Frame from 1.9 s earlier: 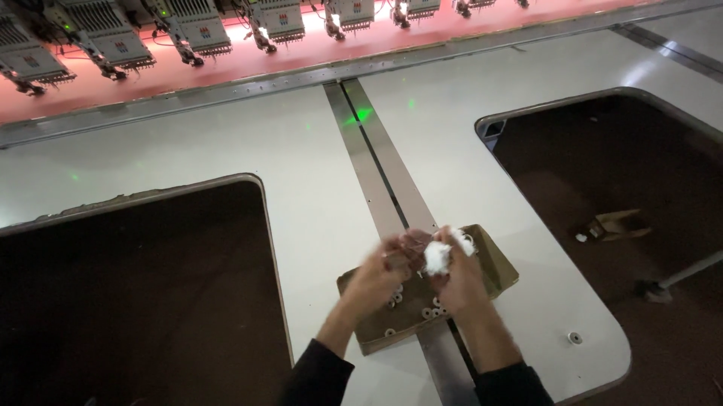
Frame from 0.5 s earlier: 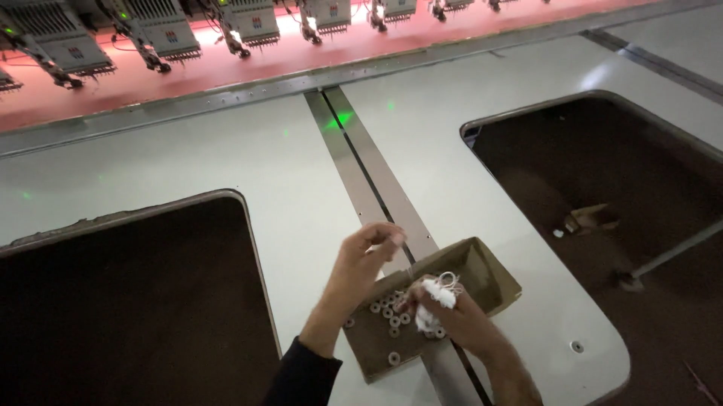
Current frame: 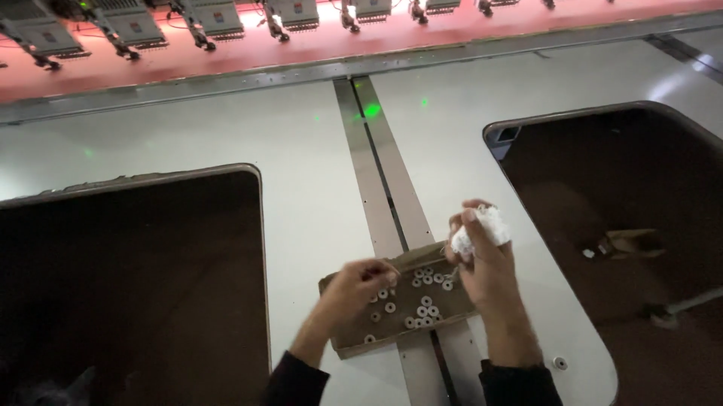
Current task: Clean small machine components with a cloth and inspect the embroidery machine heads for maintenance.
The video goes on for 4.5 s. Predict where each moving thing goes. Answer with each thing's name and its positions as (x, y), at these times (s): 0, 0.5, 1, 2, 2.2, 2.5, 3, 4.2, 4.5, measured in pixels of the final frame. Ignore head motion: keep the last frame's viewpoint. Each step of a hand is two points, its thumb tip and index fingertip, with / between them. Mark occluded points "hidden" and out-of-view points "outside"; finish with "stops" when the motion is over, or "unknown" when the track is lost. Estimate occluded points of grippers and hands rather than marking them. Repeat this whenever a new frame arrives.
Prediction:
white thread wad: (480, 230) (442, 259) (430, 263) (441, 263) (432, 275) (436, 269) (405, 295) (433, 252) (462, 238)
left hand: (394, 281)/(397, 280) (377, 252)/(374, 230) (403, 255)/(406, 248) (412, 265)/(417, 264) (389, 250)/(395, 253) (405, 279)/(409, 261) (381, 245)/(386, 243) (415, 289)/(417, 273) (401, 275)/(399, 267)
right hand: (462, 219)/(459, 214) (427, 232)/(416, 248) (410, 248)/(405, 250) (432, 253)/(414, 246) (422, 259)/(408, 284) (427, 259)/(422, 256) (385, 285)/(386, 285) (426, 238)/(424, 248) (442, 224)/(443, 217)

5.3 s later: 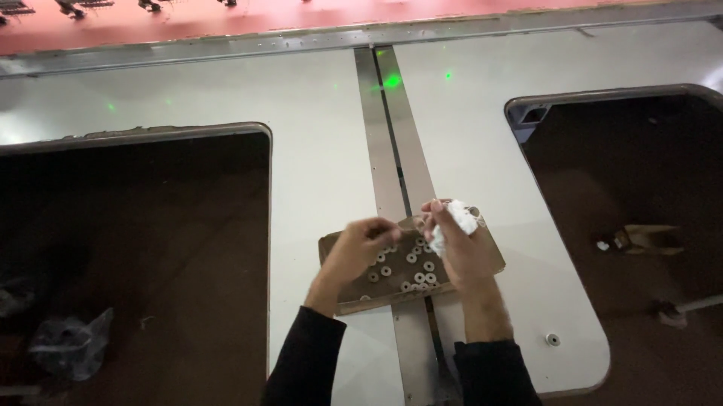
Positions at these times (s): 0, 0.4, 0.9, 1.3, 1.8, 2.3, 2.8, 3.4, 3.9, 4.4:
white thread wad: (453, 224) (426, 232) (462, 220) (439, 231) (417, 255) (435, 236) (440, 234) (401, 249) (415, 242) (448, 229)
left hand: (396, 241)/(401, 237) (363, 200)/(369, 202) (405, 242)/(405, 238) (406, 253)/(415, 242) (388, 221)/(392, 216) (397, 240)/(401, 235) (404, 255)/(407, 252) (379, 223)/(374, 213) (383, 227)/(388, 230) (396, 255)/(401, 245)
right hand: (430, 203)/(419, 210) (407, 220)/(401, 235) (443, 208)/(442, 203) (422, 215)/(411, 223) (395, 246)/(389, 252) (415, 226)/(413, 212) (423, 212)/(415, 219) (373, 234)/(382, 237) (388, 233)/(388, 211) (430, 209)/(421, 215)

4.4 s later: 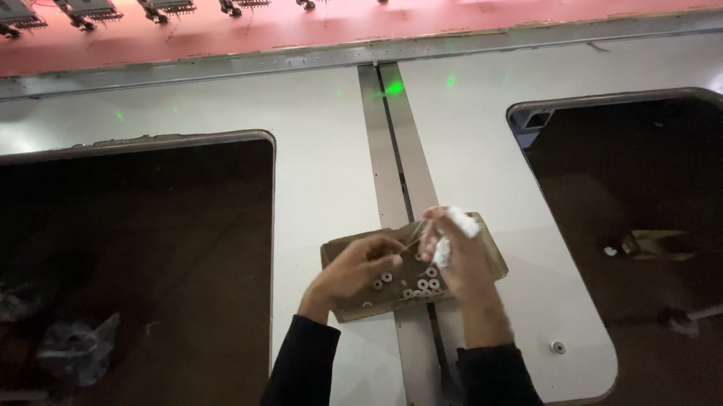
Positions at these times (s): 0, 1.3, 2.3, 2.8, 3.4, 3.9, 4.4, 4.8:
white thread wad: (452, 233) (424, 260) (409, 252) (469, 244) (456, 245) (403, 257) (388, 267) (407, 251)
small metal bobbin: hidden (384, 241) (362, 238) (319, 233) (317, 234) (334, 238) (342, 240) (343, 237)
left hand: (400, 259)/(405, 250) (388, 248)/(383, 239) (358, 247)/(362, 239) (322, 243)/(328, 234) (322, 235)/(329, 225) (334, 249)/(337, 238) (342, 255)/(343, 241) (343, 248)/(346, 239)
right hand: (433, 214)/(425, 220) (401, 251)/(397, 251) (391, 240)/(380, 236) (453, 229)/(451, 220) (443, 223)/(444, 208) (392, 245)/(386, 245) (366, 256)/(361, 252) (387, 240)/(378, 234)

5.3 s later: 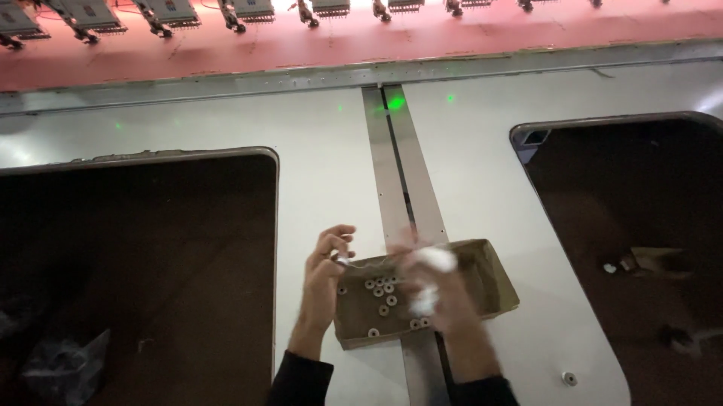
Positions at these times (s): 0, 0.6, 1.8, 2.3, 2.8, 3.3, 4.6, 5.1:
white thread wad: (429, 277) (402, 288) (400, 296) (397, 293) (407, 287) (420, 278) (403, 295) (425, 282)
small metal bobbin: (341, 262) (359, 262) (362, 263) (369, 266) (365, 261) (347, 258) (368, 267) (361, 264)
left hand: (345, 266)/(343, 261) (357, 272)/(359, 265) (359, 274)/(363, 263) (365, 274)/(367, 266) (361, 271)/(364, 263) (348, 266)/(352, 256) (363, 273)/(366, 266) (360, 274)/(363, 263)
right hand: (406, 251)/(406, 245) (388, 267)/(387, 260) (377, 275)/(373, 282) (377, 274)/(375, 273) (391, 270)/(380, 254) (404, 259)/(398, 232) (382, 274)/(378, 272) (414, 253)/(409, 243)

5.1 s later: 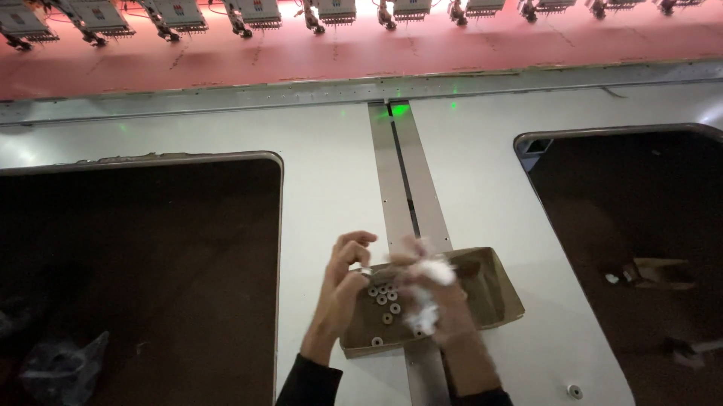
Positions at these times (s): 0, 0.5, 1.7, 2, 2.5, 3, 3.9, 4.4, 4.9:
white thread wad: (428, 291) (468, 294) (468, 295) (423, 309) (409, 316) (428, 307) (499, 298) (462, 311) (426, 320)
small metal bobbin: (365, 272) (353, 271) (357, 269) (371, 272) (379, 279) (388, 277) (336, 264) (349, 270) (381, 277)
left hand: (364, 282)/(367, 270) (355, 281)/(356, 271) (360, 279)/(362, 268) (370, 285)/(372, 272) (378, 286)/(379, 276) (384, 286)/(382, 280) (333, 273)/(333, 263) (354, 274)/(355, 270) (381, 290)/(385, 278)
right hand: (418, 262)/(413, 252) (467, 254)/(469, 255) (468, 244)/(478, 260) (403, 285)/(398, 284) (388, 297)/(379, 290) (410, 277)/(391, 276) (512, 266)/(504, 233) (458, 285)/(444, 281) (410, 291)/(399, 296)

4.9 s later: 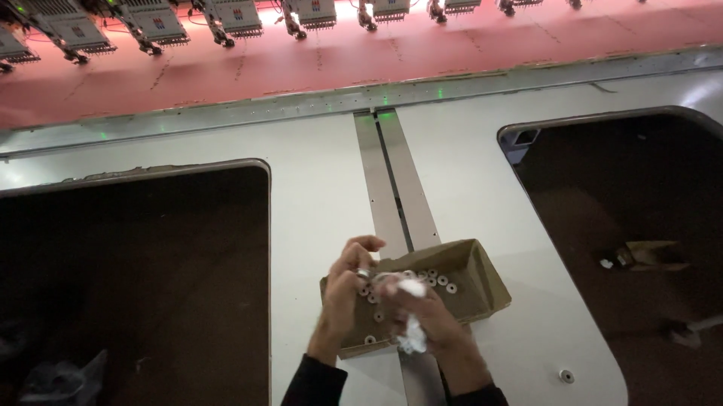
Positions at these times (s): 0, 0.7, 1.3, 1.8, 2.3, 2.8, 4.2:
white thread wad: (411, 312) (445, 300) (409, 312) (402, 310) (442, 292) (426, 308) (561, 294)
small metal bobbin: (363, 273) (322, 266) (349, 272) (375, 275) (367, 264) (396, 278) (432, 279)
left hand: (364, 286)/(367, 273) (327, 266)/(330, 261) (351, 272)/(360, 261) (374, 286)/(373, 277) (368, 279)/(364, 271) (395, 285)/(394, 279) (437, 289)/(434, 282)
right hand: (394, 285)/(383, 291) (436, 266)/(422, 274) (384, 294)/(381, 286) (376, 286)/(377, 291) (423, 268)/(423, 243) (399, 283)/(401, 296) (540, 260)/(540, 258)

